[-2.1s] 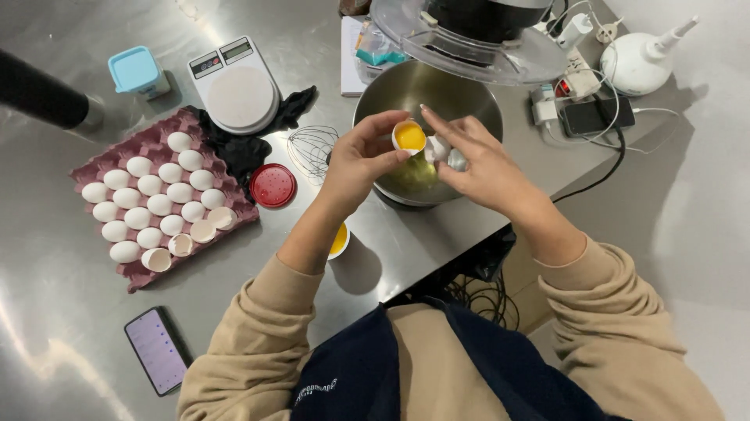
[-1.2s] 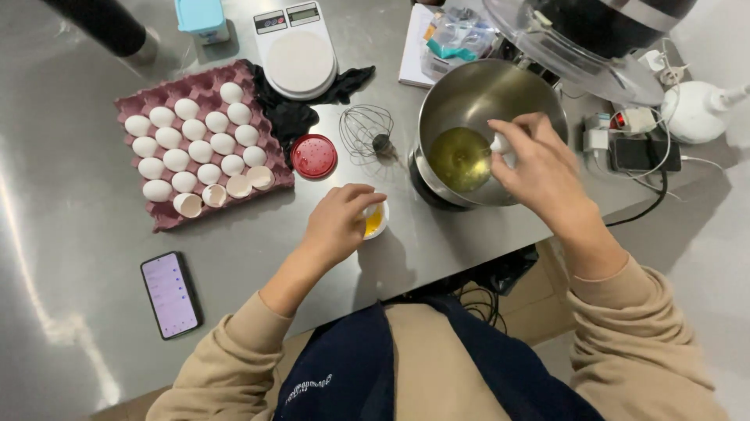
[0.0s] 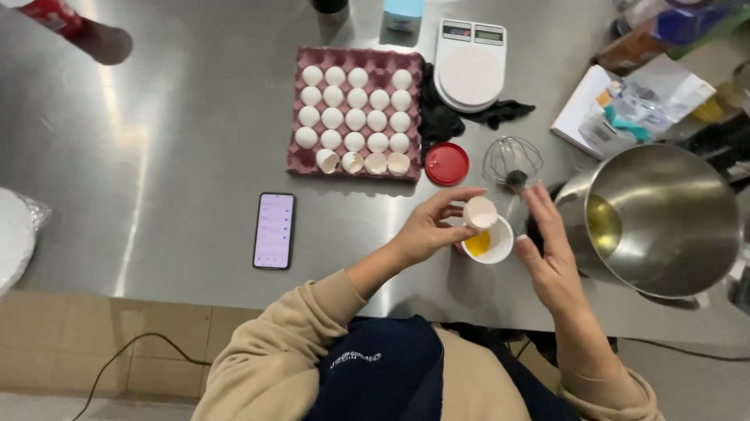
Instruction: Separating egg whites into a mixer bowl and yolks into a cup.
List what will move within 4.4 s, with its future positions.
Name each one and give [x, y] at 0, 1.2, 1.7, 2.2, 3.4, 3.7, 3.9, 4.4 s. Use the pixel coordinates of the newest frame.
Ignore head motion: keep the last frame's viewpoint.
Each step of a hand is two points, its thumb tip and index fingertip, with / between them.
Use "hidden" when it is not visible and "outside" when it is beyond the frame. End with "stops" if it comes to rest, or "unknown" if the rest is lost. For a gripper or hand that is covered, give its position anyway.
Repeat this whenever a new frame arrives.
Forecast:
white eggshell half: [479, 213] [320, 166] stops
white eggshell half: [479, 215] [320, 166] stops
white egg: [306, 137] [313, 141] [530, 227] [743, 281] [697, 239] [683, 226] [678, 223] [670, 224]
left hand: [469, 233]/[475, 190] [317, 143]/[304, 134] [501, 229]/[501, 212] [537, 254]/[536, 231] [633, 243]/[684, 216] [624, 227]/[645, 192] [620, 225]/[637, 194] [616, 226]/[625, 197]
right hand: [516, 239]/[521, 198] [524, 246]/[527, 218] [499, 254]/[527, 212] [677, 283]/[718, 267] [663, 233]/[673, 212] [645, 234]/[649, 200] [637, 233]/[648, 199] [622, 229]/[635, 204]

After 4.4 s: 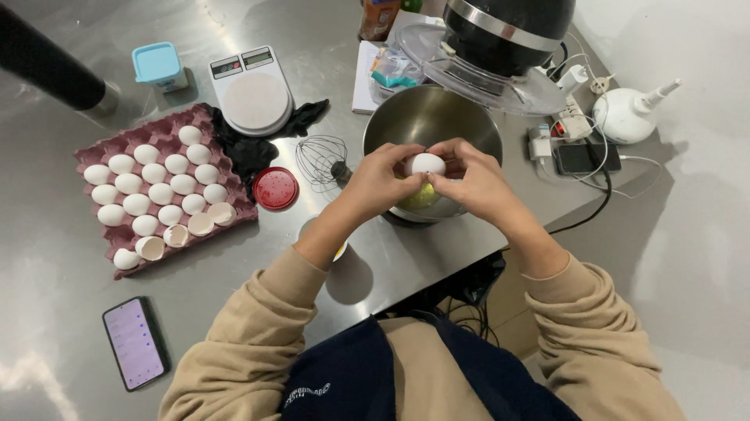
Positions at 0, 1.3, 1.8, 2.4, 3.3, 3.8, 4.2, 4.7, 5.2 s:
left hand: [425, 179]/[422, 153] [421, 174]/[422, 154] [427, 176]/[424, 159] [431, 176]/[426, 159] [424, 173]/[426, 154] [423, 167]/[425, 156] [422, 164]/[426, 152] [426, 178]/[429, 145] [400, 176]/[425, 144]
right hand: [430, 179]/[432, 155] [424, 177]/[428, 156] [429, 178]/[428, 158] [433, 178]/[430, 157] [439, 175]/[432, 154] [438, 172]/[432, 156] [446, 171]/[434, 157] [451, 167]/[442, 150] [460, 166]/[449, 149]

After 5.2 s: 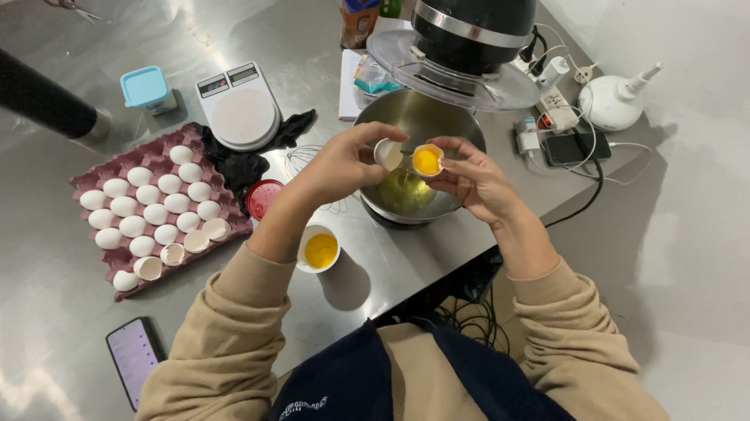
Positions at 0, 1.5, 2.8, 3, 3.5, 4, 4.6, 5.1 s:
white egg: [422, 159] [420, 169] [397, 166] [397, 166] [404, 165] [405, 165] [408, 167] [411, 170]
left hand: [382, 173]/[405, 139] [412, 194]/[407, 152] [402, 185]/[398, 146] [402, 186]/[398, 143] [400, 185]/[396, 142] [400, 184]/[396, 139] [398, 185]/[401, 144] [394, 184]/[407, 140]
right hand: [444, 158]/[433, 142] [442, 167]/[436, 150] [440, 168]/[441, 140] [435, 173]/[431, 145] [430, 175]/[423, 142] [424, 181]/[422, 149] [420, 181]/[420, 151] [416, 185]/[420, 155]

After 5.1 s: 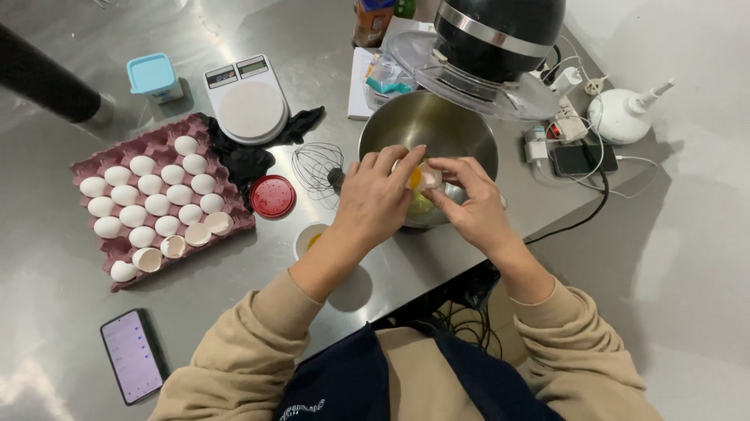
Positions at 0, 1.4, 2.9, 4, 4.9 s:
white egg: [422, 178] [447, 157] [468, 144] [459, 149] [458, 153]
left hand: [403, 190]/[420, 148] [433, 207]/[435, 156] [398, 168]/[420, 117] [449, 211]/[440, 142] [424, 189]/[424, 122]
right hand: [426, 193]/[431, 163] [445, 170]/[461, 144] [463, 155]/[481, 133] [458, 162]/[476, 138] [455, 165]/[471, 141]

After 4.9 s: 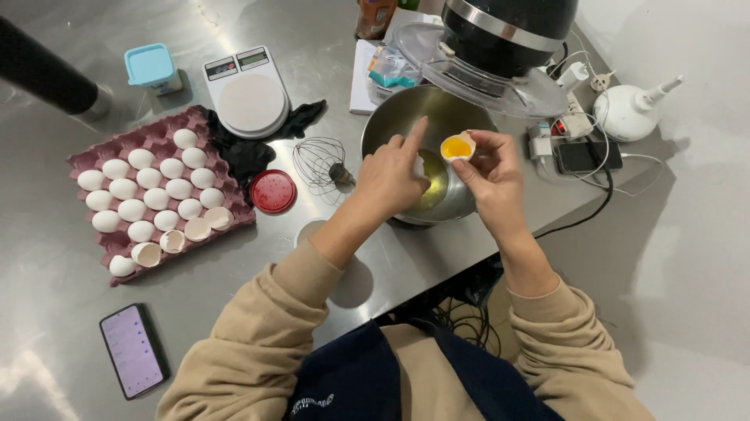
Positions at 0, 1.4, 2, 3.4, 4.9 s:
white egg: [457, 149] [269, 249] [171, 259] [109, 244] [109, 244]
white egg: [141, 230] [141, 230] [141, 230] [169, 225] [325, 233]
left hand: [422, 185]/[423, 117] [327, 259]/[312, 218] [274, 247]/[240, 216] [186, 231]/[174, 221] [337, 249]/[334, 215]
right hand: [455, 161]/[471, 137] [363, 246]/[347, 229] [332, 241]/[326, 209] [386, 226]/[382, 210] [357, 260]/[348, 224]

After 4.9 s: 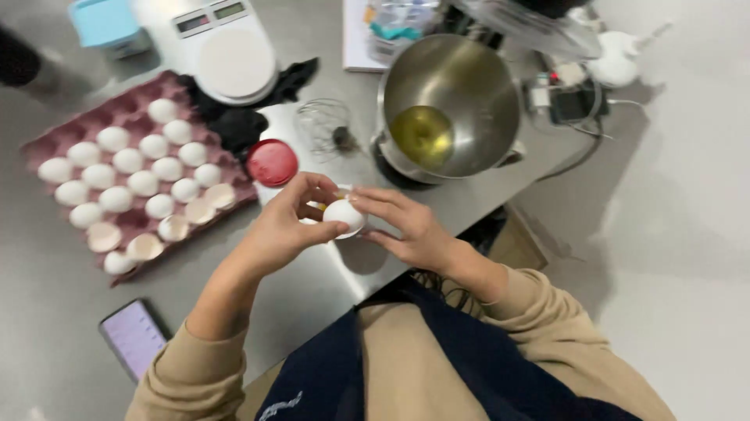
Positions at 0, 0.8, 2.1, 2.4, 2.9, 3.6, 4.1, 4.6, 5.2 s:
white egg: [343, 218] [514, 146] [426, 139] [422, 136] [423, 132] [426, 126] [426, 132] [409, 131] [418, 135]
left hand: [343, 229]/[334, 191] [394, 200]/[384, 170] [422, 148]/[418, 115] [421, 147]/[414, 115] [419, 139]/[414, 117] [407, 119]/[411, 112] [390, 123]/[403, 108] [382, 124]/[396, 104] [387, 130]/[395, 104]
right hand: [366, 239]/[354, 201] [492, 163]/[515, 134] [431, 148]/[427, 121] [426, 146]/[426, 121] [424, 141]/[423, 119] [437, 130]/[426, 109] [442, 131]/[433, 105] [450, 138]/[443, 107] [438, 151]/[437, 124]

